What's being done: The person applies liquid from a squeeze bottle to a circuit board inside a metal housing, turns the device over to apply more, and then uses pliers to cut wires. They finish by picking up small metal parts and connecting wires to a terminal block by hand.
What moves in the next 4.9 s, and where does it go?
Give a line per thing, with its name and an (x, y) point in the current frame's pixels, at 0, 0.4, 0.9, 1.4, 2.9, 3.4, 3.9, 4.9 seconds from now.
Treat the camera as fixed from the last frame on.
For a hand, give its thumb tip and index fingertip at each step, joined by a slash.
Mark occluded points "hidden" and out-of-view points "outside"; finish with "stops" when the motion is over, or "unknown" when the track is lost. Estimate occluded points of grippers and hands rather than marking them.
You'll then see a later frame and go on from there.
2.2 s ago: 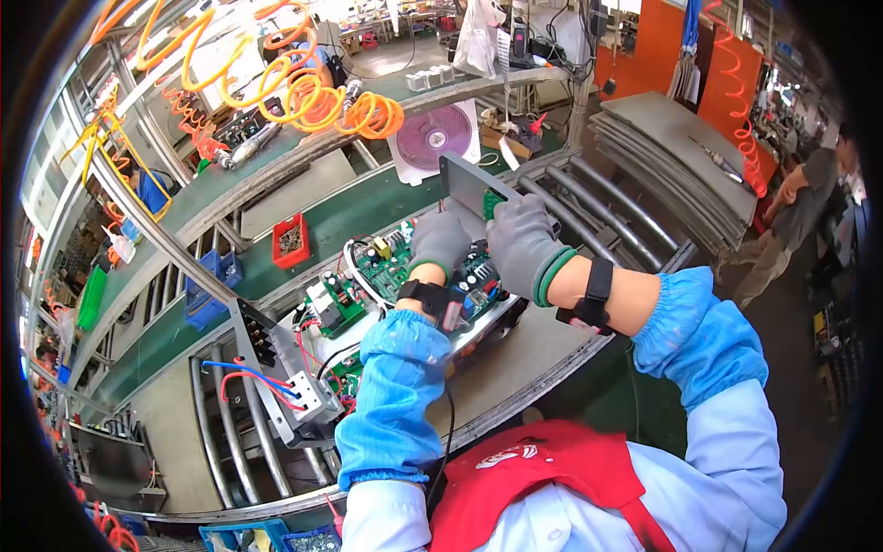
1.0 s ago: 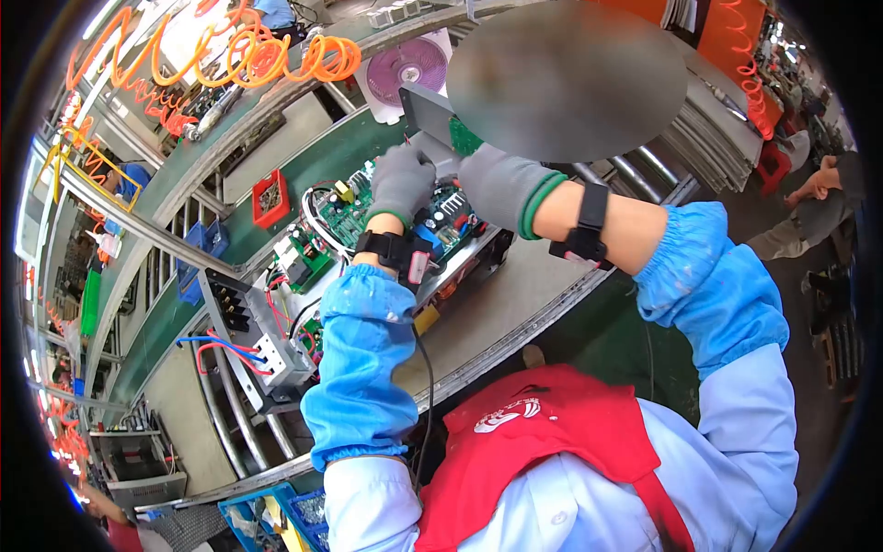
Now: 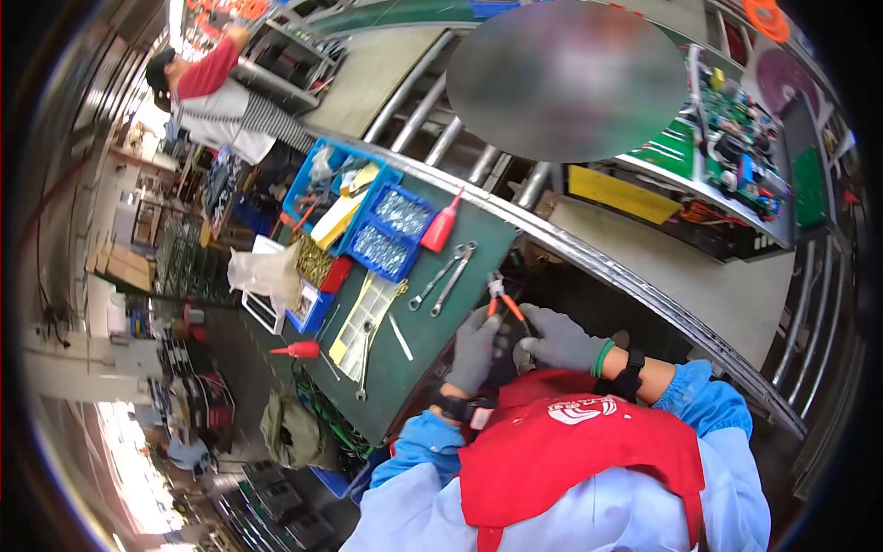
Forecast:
orange-handled cutting pliers: (498, 294) (397, 332) (373, 324) (371, 312) (325, 221) (325, 221) (325, 221) hidden
red squeeze bottle: (441, 226) (441, 226) (441, 226) (441, 226) (445, 229) (449, 233) (593, 330) (712, 293)
left hand: (497, 319)/(502, 311) (383, 346)/(393, 344) (355, 335)/(366, 342) (341, 303)/(365, 303) (327, 270)/(331, 266) (382, 283)/(394, 279) (567, 332)/(573, 336) (713, 288)/(712, 291)
right hand: (524, 342)/(524, 310) (454, 313)/(459, 312) (399, 346)/(402, 354) (398, 322)/(397, 330) (412, 231)/(433, 240) (423, 230)/(429, 239) (581, 334)/(576, 338) (722, 286)/(711, 299)

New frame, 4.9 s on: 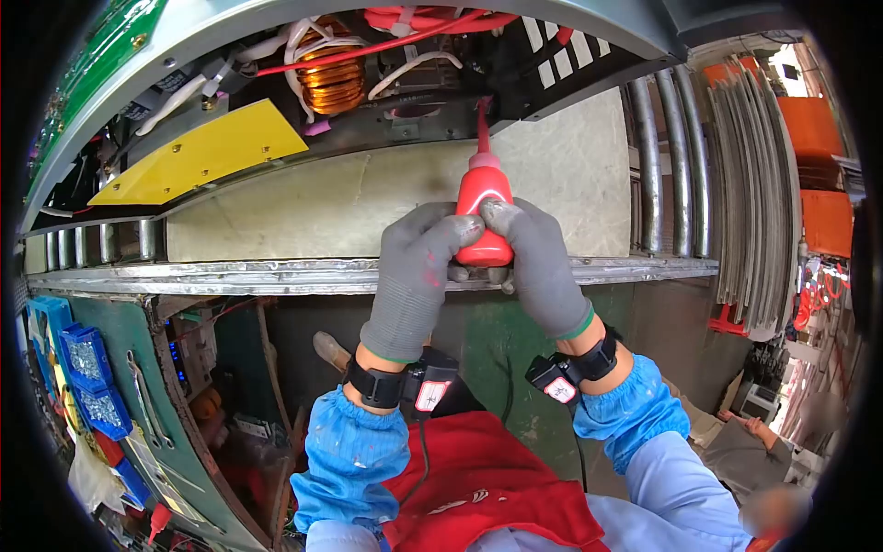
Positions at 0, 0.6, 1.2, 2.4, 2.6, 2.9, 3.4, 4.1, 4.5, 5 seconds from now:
red squeeze bottle: (484, 204) (463, 167) (468, 151) (463, 149) (447, 210) (371, 339) (116, 405) hidden hidden hidden
left hand: (470, 220)/(475, 215) (452, 182)/(462, 199) (451, 158)/(462, 173) (444, 145)/(455, 142) (439, 230)/(448, 227) (374, 361)/(382, 324) (137, 402)/(121, 398) unknown
right hand: (494, 201)/(481, 232) (483, 163)/(464, 193) (489, 145)/(465, 174) (485, 126)/(456, 144) (470, 218)/(447, 241) (394, 349)/(396, 342) (274, 437)/(273, 421) unknown

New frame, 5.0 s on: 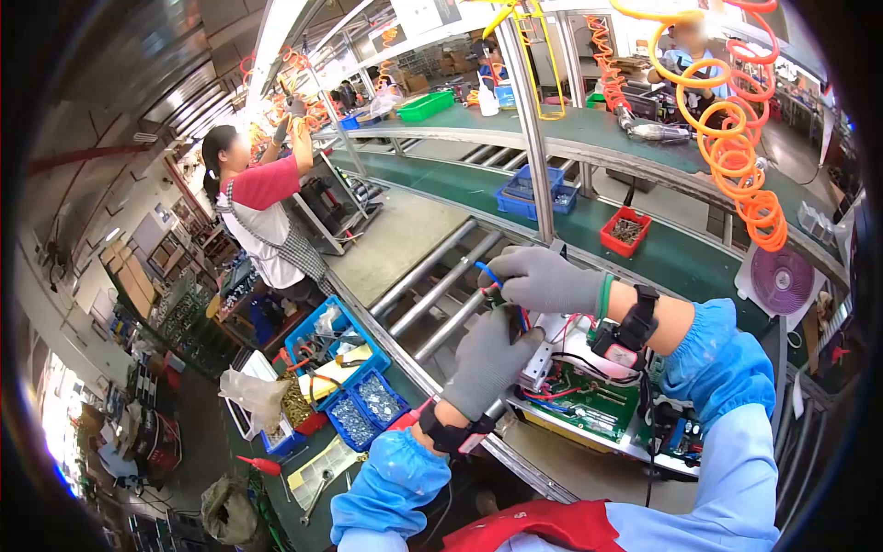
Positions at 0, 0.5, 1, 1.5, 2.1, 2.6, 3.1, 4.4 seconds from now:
blue wire: (494, 279) (520, 275) (520, 275) (520, 275) (545, 277) (558, 308) stops
red wire with ring terminal: (523, 317) (548, 290) (553, 300) (549, 290) (548, 305) stops
red wire with ring terminal: (522, 287) (522, 287) (522, 287) (522, 287) (529, 288) (535, 289) (520, 291) (544, 308)
left hand: (535, 333)/(515, 316) (533, 316)/(516, 312) (525, 301)/(514, 298) (538, 309)/(534, 296) (549, 317)/(542, 304) (535, 314)/(528, 300) (530, 314)/(528, 303) (550, 331)/(533, 287)
right hand: (504, 293)/(491, 286) (562, 259)/(553, 252) (570, 271)/(568, 270) (558, 268)/(564, 260) (561, 265)/(542, 242) (578, 285)/(575, 280) (568, 280)/(559, 273) (563, 292)/(558, 285)

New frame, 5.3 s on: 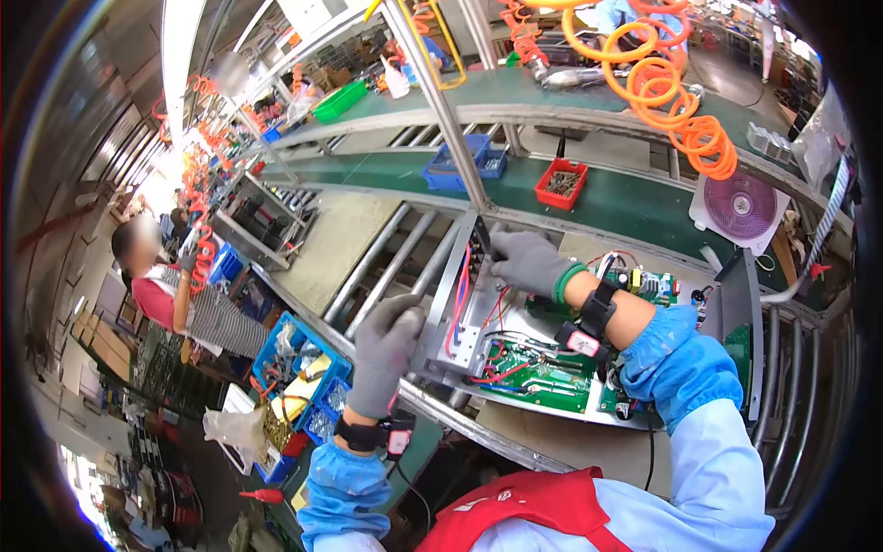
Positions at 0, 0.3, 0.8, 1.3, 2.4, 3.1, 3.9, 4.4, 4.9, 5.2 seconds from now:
left hand: (415, 317)/(415, 301) (336, 398)/(336, 394) (350, 409)/(350, 407) (333, 371)/(336, 367) (421, 296)/(428, 292) (421, 301)/(427, 295) (417, 295)/(418, 268) (415, 303)/(420, 295) (419, 307)/(424, 298) (421, 307)/(423, 298)
right hand: (493, 264)/(499, 253) (492, 265)/(493, 256) (494, 265)/(497, 263) (483, 246)/(484, 244) (481, 249)/(485, 249) (479, 247)/(498, 250) (436, 303)/(428, 290) (488, 259)/(487, 256) (476, 261)/(484, 261) (475, 260)/(481, 264)

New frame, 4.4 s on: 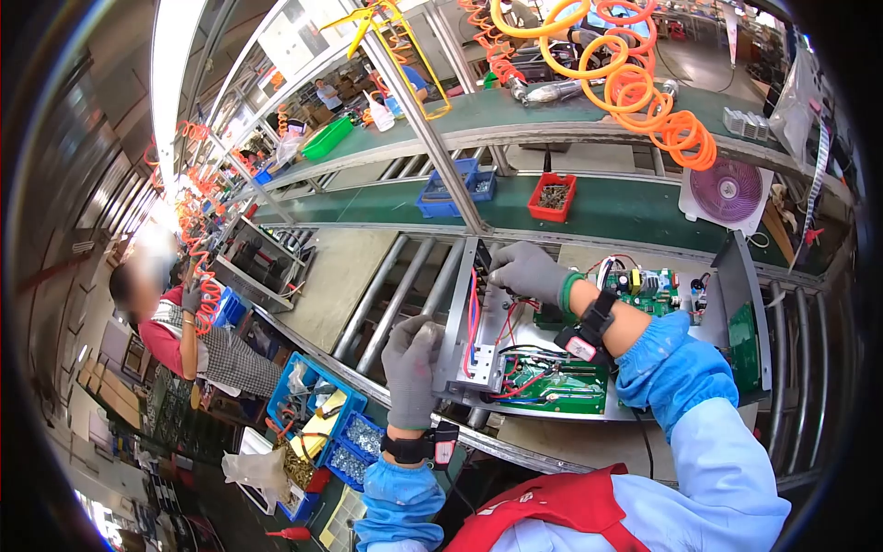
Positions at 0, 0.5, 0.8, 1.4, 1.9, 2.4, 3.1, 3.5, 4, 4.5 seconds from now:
small silver metal washer: hidden hidden hidden hidden hidden hidden (357, 390) (400, 355) hidden hidden
left hand: (429, 328)/(432, 320) (434, 331)/(436, 322) (435, 331)/(436, 323) (430, 339)/(434, 330) (362, 432)/(361, 430) (369, 448)/(366, 444) (342, 385)/(355, 376) (391, 364)/(398, 350) (402, 339)/(410, 337) (430, 342)/(446, 337)
right hand: (493, 278)/(492, 276) (482, 282)/(489, 282) (480, 282)/(486, 284) (524, 186)/(531, 199) (537, 192)/(541, 202) (478, 233)/(481, 240) (382, 381)/(387, 367) (402, 357)/(412, 360) (483, 280)/(482, 287) (479, 279)/(481, 284)

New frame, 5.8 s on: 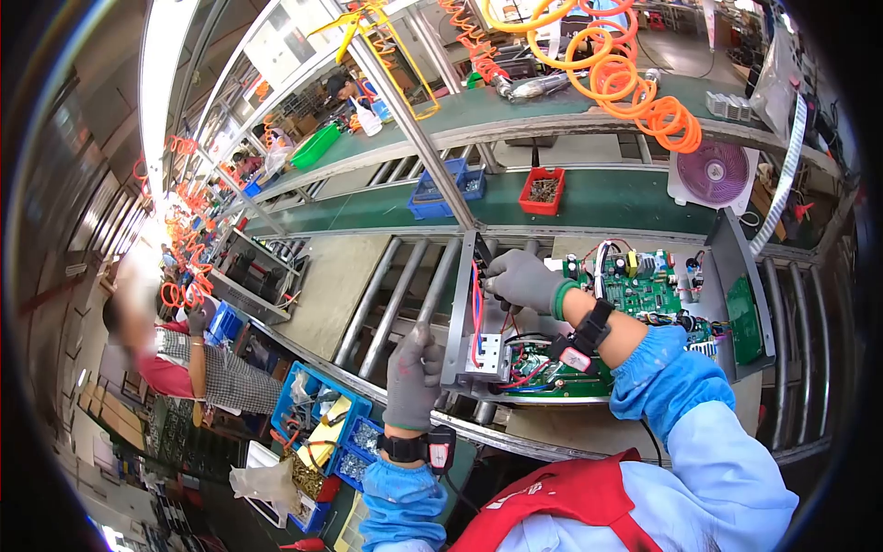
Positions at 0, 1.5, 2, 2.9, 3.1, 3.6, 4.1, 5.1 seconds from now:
left hand: (417, 325)/(428, 343) (341, 453)/(349, 456) (373, 476)/(362, 468) (334, 447)/(343, 435) (350, 416)/(360, 405) (424, 336)/(415, 329) (400, 327)/(409, 318) (440, 340)/(458, 334)
right hand: (487, 282)/(490, 285) (482, 275)/(474, 272) (481, 269)/(482, 274) (484, 271)/(477, 269) (483, 280)/(481, 285) (439, 324)/(435, 346) (495, 255)/(494, 265) (482, 277)/(488, 285)

